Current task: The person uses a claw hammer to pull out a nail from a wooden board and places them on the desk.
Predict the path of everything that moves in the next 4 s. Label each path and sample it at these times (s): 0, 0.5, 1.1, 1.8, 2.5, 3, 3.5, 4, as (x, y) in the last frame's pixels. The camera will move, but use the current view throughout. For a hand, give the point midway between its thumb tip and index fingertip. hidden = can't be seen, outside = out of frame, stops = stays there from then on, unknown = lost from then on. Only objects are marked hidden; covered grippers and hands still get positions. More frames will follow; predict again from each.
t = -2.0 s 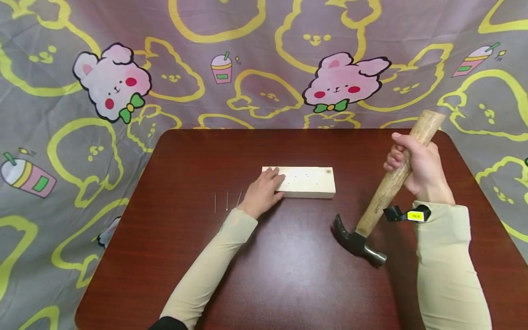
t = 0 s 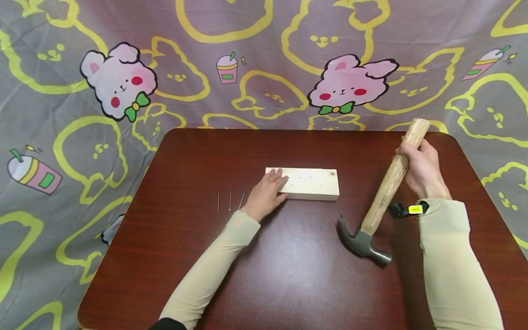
claw hammer with wooden handle: (382, 199) (381, 200) (378, 201) (376, 203) (374, 204) (373, 204) (373, 205) hidden
right hand: (399, 143) (397, 146) (394, 150) (392, 156) (388, 161) (386, 163) (386, 167) unknown

